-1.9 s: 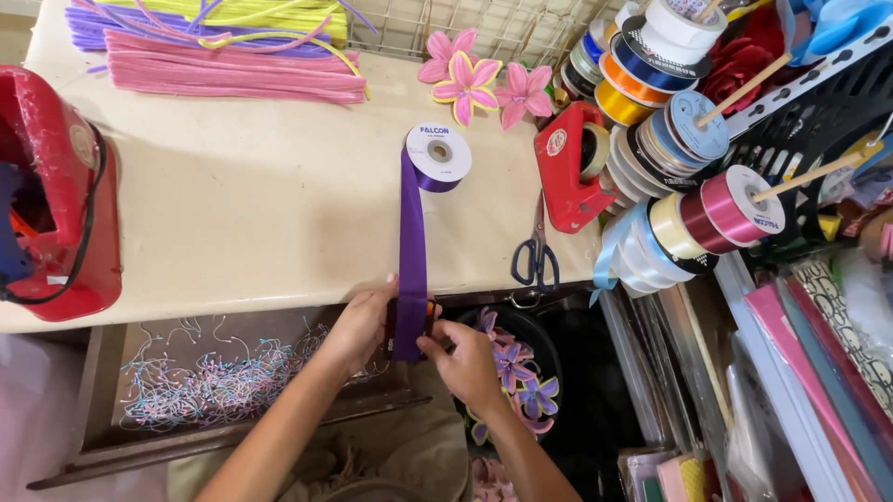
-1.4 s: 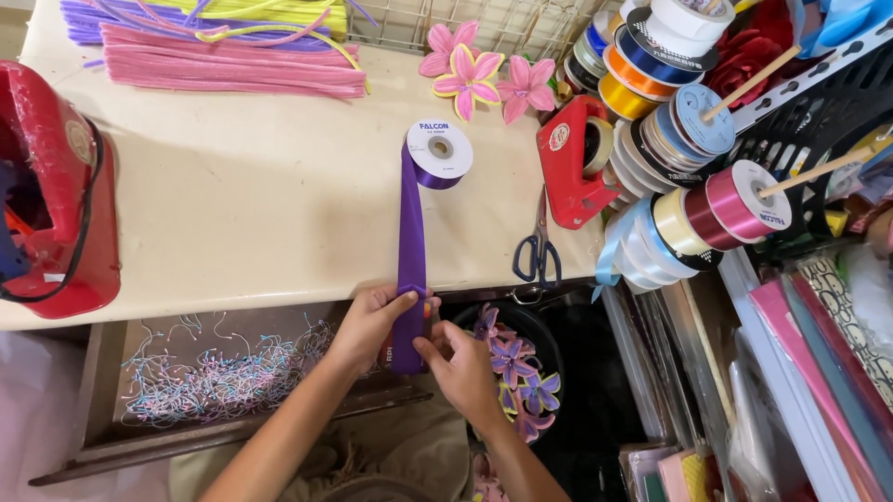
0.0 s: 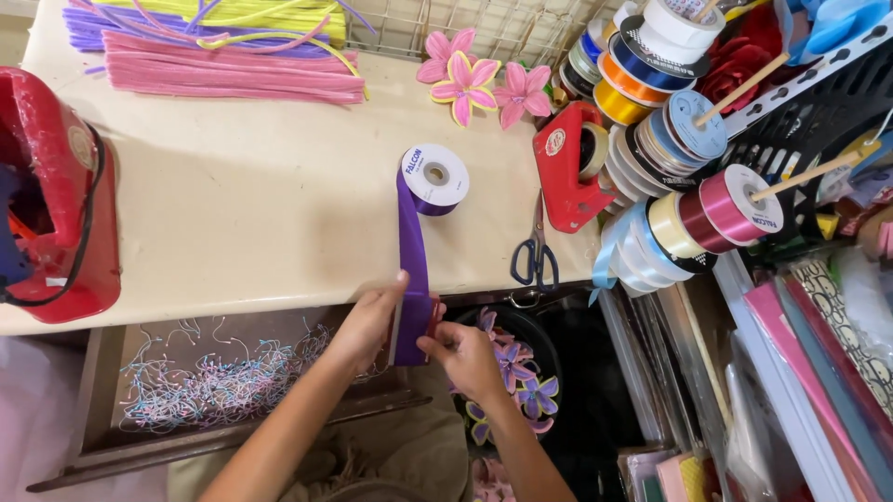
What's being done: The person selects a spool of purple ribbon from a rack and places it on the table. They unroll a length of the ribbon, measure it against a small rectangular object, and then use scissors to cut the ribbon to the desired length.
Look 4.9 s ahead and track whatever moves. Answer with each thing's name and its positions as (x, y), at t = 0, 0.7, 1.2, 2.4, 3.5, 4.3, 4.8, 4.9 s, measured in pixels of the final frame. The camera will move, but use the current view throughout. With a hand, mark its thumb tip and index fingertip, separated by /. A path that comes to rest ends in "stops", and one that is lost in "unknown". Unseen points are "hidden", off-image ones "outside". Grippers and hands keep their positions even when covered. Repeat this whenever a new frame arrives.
spool of purple ribbon: (434, 179) (434, 179) (434, 179) (434, 179) (434, 179) (452, 202) (476, 154) (473, 156)
small rectangular card wrapped in purple ribbon: (413, 330) (409, 335) (404, 346) (407, 339) (408, 332) (363, 361) (279, 399) (333, 366)
left hand: (420, 265)/(425, 292) (424, 299)/(436, 297) (420, 303)/(432, 290) (416, 294)/(428, 286) (428, 288)/(434, 294) (383, 315)/(394, 327) (292, 358)/(320, 338) (326, 319)/(346, 305)
right hand: (418, 340)/(434, 355) (415, 349)/(426, 357) (427, 333)/(415, 329) (436, 324)/(434, 308) (412, 337)/(424, 352) (452, 188)/(452, 207) (449, 184)/(446, 168) (416, 265)/(412, 238)

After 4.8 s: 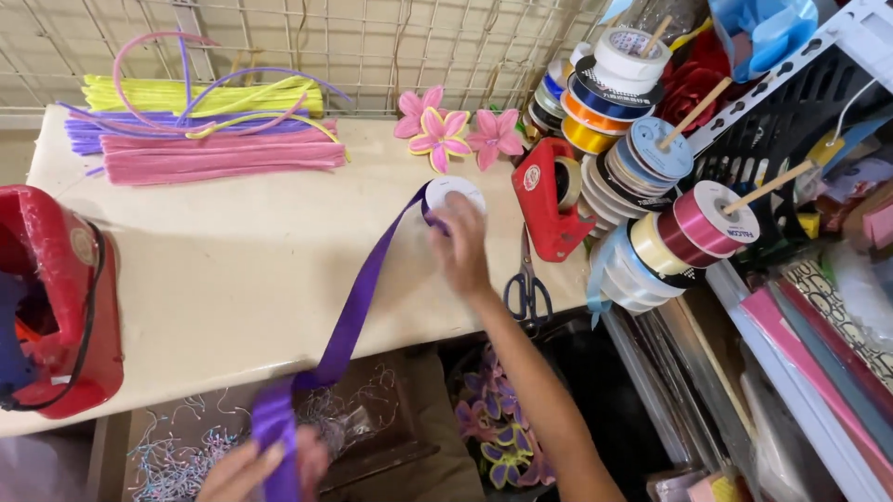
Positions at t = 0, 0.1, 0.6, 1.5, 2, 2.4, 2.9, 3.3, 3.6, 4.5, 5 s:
small rectangular card wrapped in purple ribbon: (283, 471) (335, 432) (397, 413) (372, 391) (369, 390) (373, 389) (375, 395) (371, 390) (374, 392) (379, 367) (373, 371)
left hand: (293, 428)/(321, 403) (324, 385)/(343, 367) (388, 361)/(409, 359) (371, 360)/(384, 367) (359, 339)/(380, 356) (372, 340)/(396, 349) (372, 343)/(394, 352) (370, 338)/(389, 341) (373, 334)/(393, 337) (386, 321)/(403, 327) (371, 315)/(389, 314)
right hand: (433, 236)/(429, 221) (408, 319)/(401, 295) (412, 400)/(396, 390) (381, 401)/(397, 407) (376, 396)/(387, 403) (380, 387)/(390, 405) (382, 390)/(377, 402) (379, 383)/(381, 397) (399, 380)/(381, 374) (379, 371)/(410, 383) (407, 352)/(399, 344)

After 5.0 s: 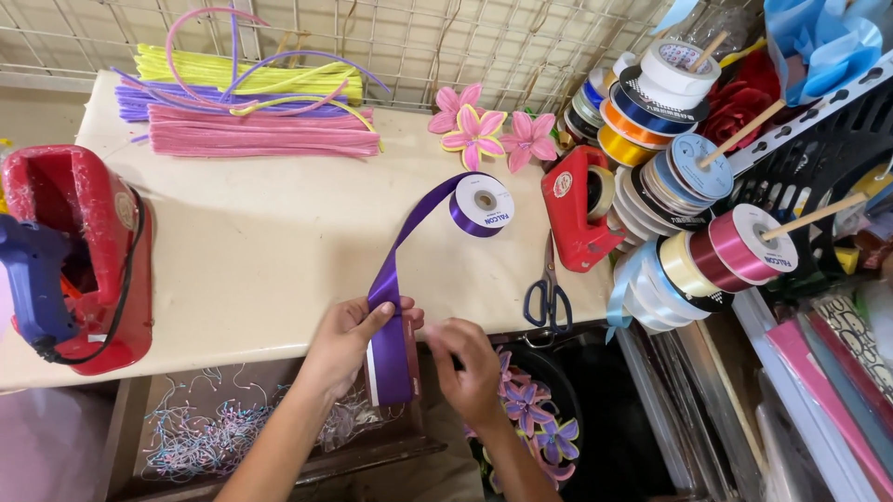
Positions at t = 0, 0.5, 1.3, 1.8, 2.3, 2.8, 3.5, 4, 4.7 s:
spool of purple ribbon: (481, 205) (481, 205) (481, 205) (481, 205) (475, 225) (512, 222) stops
small rectangular card wrapped in purple ribbon: (392, 360) (409, 338) (423, 362) (422, 364) (350, 415) (305, 429) (412, 364) (398, 362) (396, 367)
left hand: (395, 304)/(412, 304) (396, 325)/(413, 328) (434, 320)/(447, 328) (433, 319)/(445, 325) (364, 374)/(379, 376) (287, 377)/(303, 356) (411, 334)/(427, 334) (412, 322)/(424, 326) (403, 313)/(418, 314)
right hand: (428, 344)/(421, 335) (410, 348)/(418, 348) (423, 367)/(424, 374) (429, 359)/(431, 375) (481, 205)/(485, 214) (457, 258)/(460, 237) (417, 367)/(414, 360) (401, 373)/(418, 383) (420, 352)/(422, 374)

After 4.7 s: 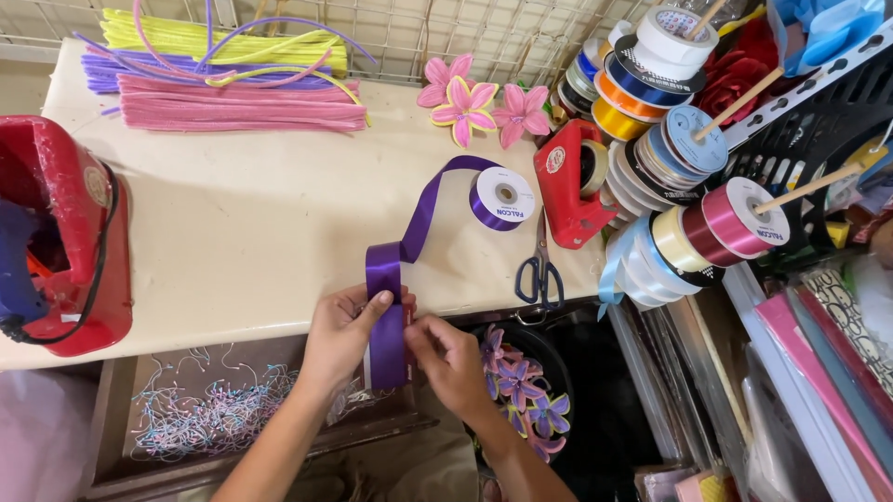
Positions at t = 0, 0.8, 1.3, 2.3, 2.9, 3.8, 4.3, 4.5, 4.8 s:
spool of purple ribbon: (502, 198) (502, 198) (502, 198) (502, 198) (502, 198) (504, 203) (481, 244) (493, 202) (509, 186)
small rectangular card wrapped in purple ribbon: (386, 346) (401, 326) (400, 335) (414, 317) (425, 333) (406, 361) (199, 452) hidden hidden
left hand: (392, 291)/(408, 292) (405, 289)/(414, 288) (411, 293)/(424, 291) (401, 278)/(416, 297) (438, 288)/(453, 305) (425, 321)/(431, 326) (207, 432)/(231, 426) unknown
right hand: (410, 330)/(412, 352) (404, 333)/(416, 345) (414, 332)/(419, 346) (417, 336)/(421, 337) (429, 348)/(439, 360) (504, 216)/(498, 216) (486, 214)/(484, 238) (494, 189)/(497, 200) (500, 182)/(506, 178)

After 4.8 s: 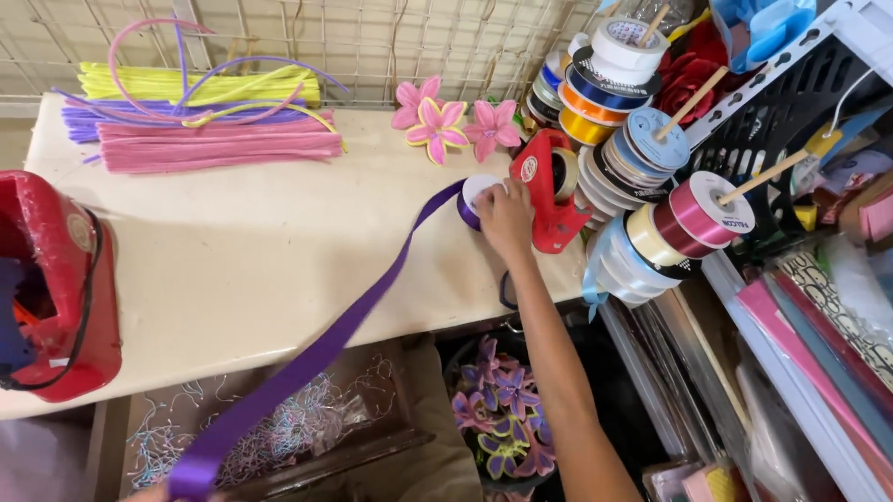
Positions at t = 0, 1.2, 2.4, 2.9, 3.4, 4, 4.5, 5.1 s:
small rectangular card wrapped in purple ribbon: hidden (394, 361) (400, 378) (398, 377) (413, 370) (409, 357) (410, 369) (408, 375)
right hand: (475, 199)/(482, 195) (397, 372)/(412, 381) (412, 370)/(420, 382) (413, 361)/(415, 373) (420, 357)/(409, 356) (411, 357)/(428, 375) (418, 358)/(427, 371) (434, 358)/(427, 347)

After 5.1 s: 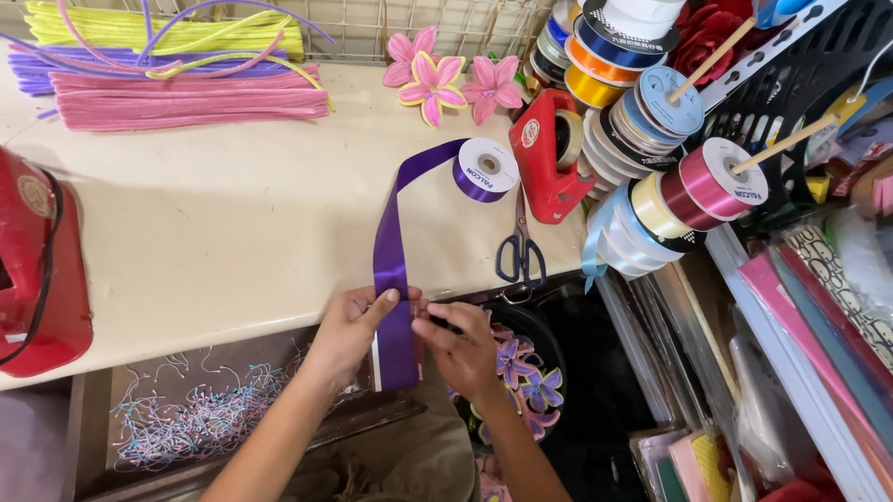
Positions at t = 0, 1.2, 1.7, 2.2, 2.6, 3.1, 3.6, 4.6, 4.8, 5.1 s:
small rectangular card wrapped in purple ribbon: (396, 346) (420, 344) (414, 351) (434, 320) (430, 328) (411, 342) (198, 457) (365, 384) (357, 344) (361, 344)
left hand: (402, 287)/(420, 293) (434, 301)/(446, 306) (427, 305)/(440, 299) (424, 297)/(435, 301) (437, 283)/(443, 296) (427, 301)/(435, 304) (218, 413)/(234, 411) (364, 330)/(385, 323) (350, 310)/(378, 319) (365, 306)/(392, 310)
right hand: (424, 328)/(416, 317) (418, 350)/(439, 369) (433, 339)/(438, 350) (436, 327)/(443, 337) (429, 338)/(445, 360) (477, 263)/(480, 253) (483, 155)/(480, 167) (379, 358)/(364, 354) (367, 356)/(378, 348) (368, 354)/(381, 360)

